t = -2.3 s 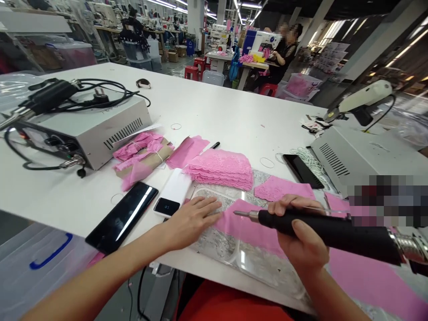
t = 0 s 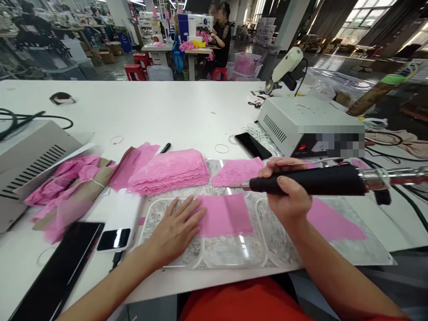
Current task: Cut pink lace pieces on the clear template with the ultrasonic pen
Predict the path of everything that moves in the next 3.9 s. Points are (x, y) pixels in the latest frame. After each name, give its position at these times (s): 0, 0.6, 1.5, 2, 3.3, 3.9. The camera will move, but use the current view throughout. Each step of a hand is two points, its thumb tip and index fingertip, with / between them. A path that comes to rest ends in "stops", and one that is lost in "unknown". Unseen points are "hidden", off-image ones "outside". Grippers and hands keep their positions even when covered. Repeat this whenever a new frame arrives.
black ultrasonic cutting pen: (320, 181) (356, 195) (339, 192) (342, 191) (350, 195) (358, 200)
left hand: (197, 224)/(206, 210) (230, 221)/(237, 207) (232, 224)/(241, 210) (234, 224)/(242, 210) (245, 252)/(252, 232) (246, 257)/(256, 241)
right hand: (277, 180)/(279, 168) (317, 190)/(317, 179) (300, 188)/(302, 177) (304, 188)/(307, 177) (311, 196)/(308, 188) (325, 208)/(315, 196)

